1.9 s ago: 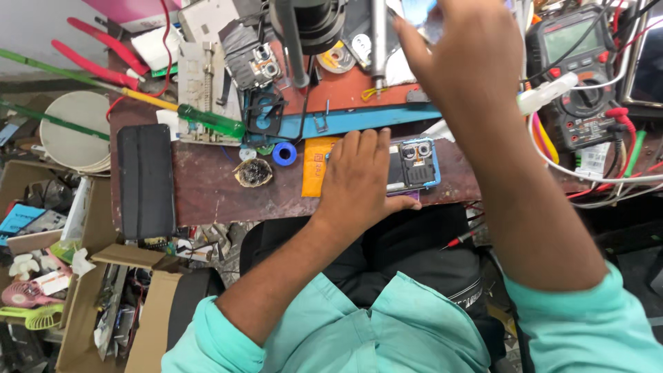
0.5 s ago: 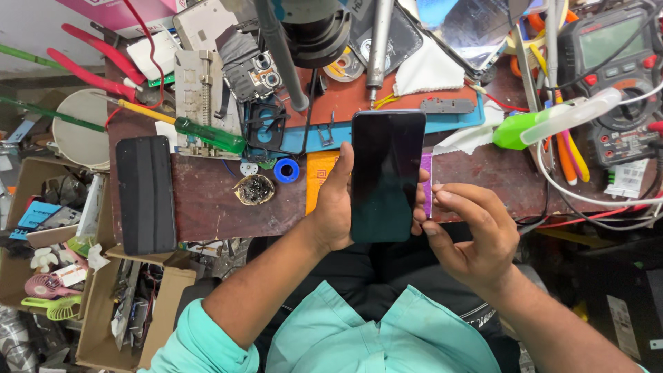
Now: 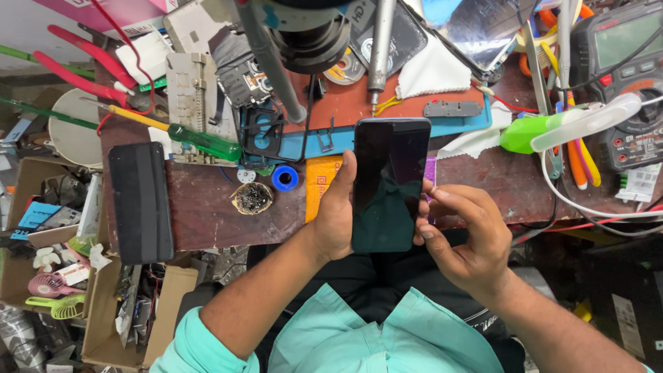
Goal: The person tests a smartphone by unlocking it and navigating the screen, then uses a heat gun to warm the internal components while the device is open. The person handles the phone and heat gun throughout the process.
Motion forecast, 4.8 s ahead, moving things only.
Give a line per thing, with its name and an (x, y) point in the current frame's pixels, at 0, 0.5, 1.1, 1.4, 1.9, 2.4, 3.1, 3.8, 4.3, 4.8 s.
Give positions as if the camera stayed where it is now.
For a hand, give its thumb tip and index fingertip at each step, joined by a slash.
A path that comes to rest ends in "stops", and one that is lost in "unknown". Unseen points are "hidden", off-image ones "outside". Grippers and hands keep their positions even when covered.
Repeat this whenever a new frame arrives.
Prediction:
blue-edged smartphone with open back: (390, 185) (389, 184) (397, 185) (397, 185) (397, 186) (399, 185) (399, 189) (398, 189) (401, 193) (394, 192)
left hand: (339, 151)/(422, 181) (339, 150)/(424, 182) (344, 156)/(426, 184) (345, 156)/(428, 188) (343, 156)/(427, 188) (348, 156)/(429, 185) (345, 163)/(428, 184) (344, 164)/(426, 183) (346, 169)/(423, 181) (339, 171)/(422, 183)
right hand: (424, 221)/(439, 190) (417, 228)/(445, 183) (388, 250)/(434, 166) (394, 259)/(434, 167) (403, 253)/(424, 170) (399, 241)/(426, 166) (413, 233)/(423, 171) stops

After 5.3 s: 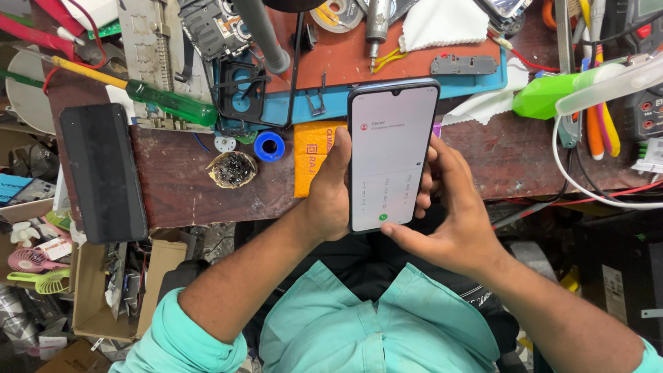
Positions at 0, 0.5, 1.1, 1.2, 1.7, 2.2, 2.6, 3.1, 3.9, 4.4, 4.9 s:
blue-edged smartphone with open back: (391, 156) (389, 154) (391, 163) (392, 160) (400, 172) (401, 175) (409, 176) (406, 174) (412, 170) stops
left hand: (328, 129)/(421, 156) (328, 125)/(421, 157) (330, 139)/(422, 158) (330, 137)/(423, 153) (412, 194)/(411, 148) (416, 199)/(411, 151) (421, 201)/(413, 150) (424, 199)/(413, 156) (380, 159)/(408, 133) (375, 159)/(406, 134) (368, 155)/(403, 132)
right hand: (391, 233)/(426, 136) (407, 228)/(427, 137) (409, 228)/(423, 145) (416, 222)/(427, 143) (453, 186)/(435, 199) (447, 193)/(438, 203) (454, 193)/(442, 205) (454, 191)/(443, 203) (456, 191)/(422, 170) (459, 178)/(429, 188) (460, 179)/(425, 181)

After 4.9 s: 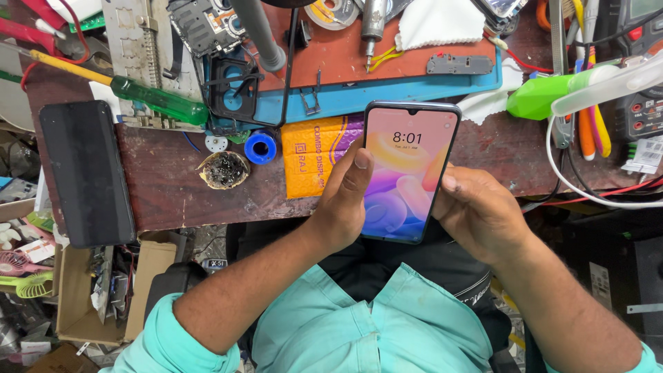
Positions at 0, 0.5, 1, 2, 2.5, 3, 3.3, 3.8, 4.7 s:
blue-edged smartphone with open back: (407, 171) (409, 172) (408, 172) (408, 173) (407, 172) (403, 168) (389, 164) (394, 155) (386, 148)
left hand: (362, 155)/(397, 132) (366, 159)/(400, 131) (365, 160)/(400, 129) (365, 160)/(401, 131) (364, 158)/(401, 132) (362, 153)/(397, 133) (354, 145)/(380, 129) (365, 156)/(375, 120) (378, 167)/(374, 139)
right hand: (453, 178)/(419, 180) (453, 177)/(430, 184) (453, 178)/(427, 182) (454, 181)/(427, 187) (453, 181)/(425, 188) (449, 176)/(418, 177) (435, 164)/(415, 174) (421, 177)/(421, 141) (417, 156)/(402, 144)

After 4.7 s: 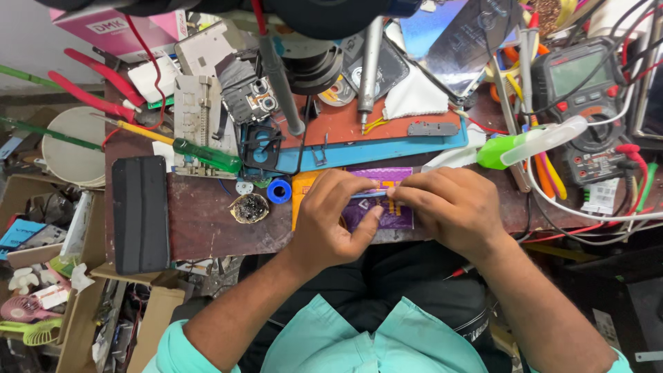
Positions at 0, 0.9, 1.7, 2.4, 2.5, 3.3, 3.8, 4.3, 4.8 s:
left hand: (375, 210)/(371, 186) (351, 202)/(369, 181) (353, 206)/(369, 185) (353, 207)/(369, 185) stops
right hand: (408, 201)/(395, 191) (397, 201)/(399, 184) (397, 206)/(406, 179) (388, 216)/(397, 184) (389, 214)/(396, 184) (389, 210)/(395, 182) (379, 208)/(395, 182) stops

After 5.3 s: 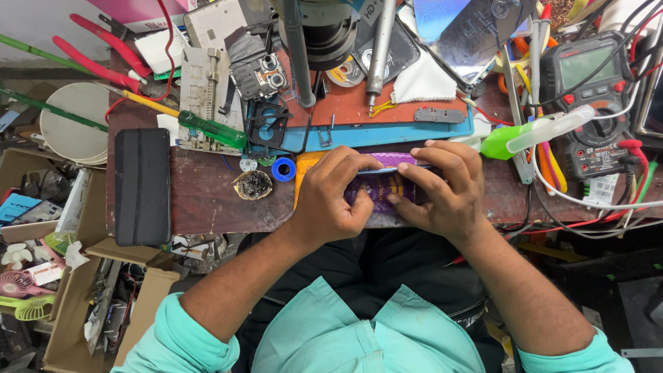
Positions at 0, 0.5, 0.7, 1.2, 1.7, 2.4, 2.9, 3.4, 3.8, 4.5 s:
right hand: (389, 192)/(403, 167) (402, 186)/(421, 162) (439, 177)/(444, 152) (437, 173)/(437, 150) (440, 180)/(440, 150) (438, 174)/(440, 149) (449, 176)/(448, 144) (448, 178)/(447, 144) (401, 188)/(410, 164) (404, 185)/(414, 159)

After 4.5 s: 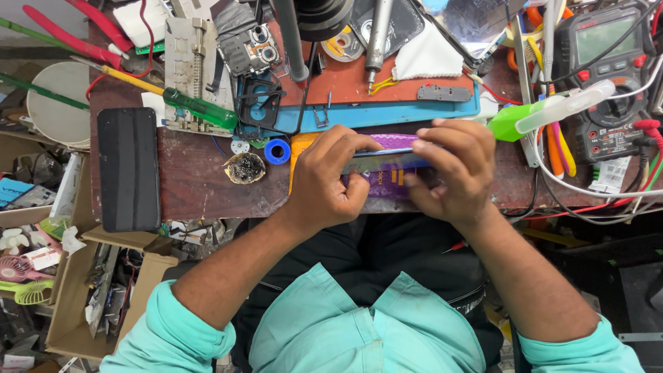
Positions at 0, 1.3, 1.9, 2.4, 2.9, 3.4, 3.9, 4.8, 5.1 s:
left hand: (353, 174)/(371, 147) (389, 182)/(391, 145) stops
right hand: (404, 169)/(415, 141) (440, 158)/(447, 122) stops

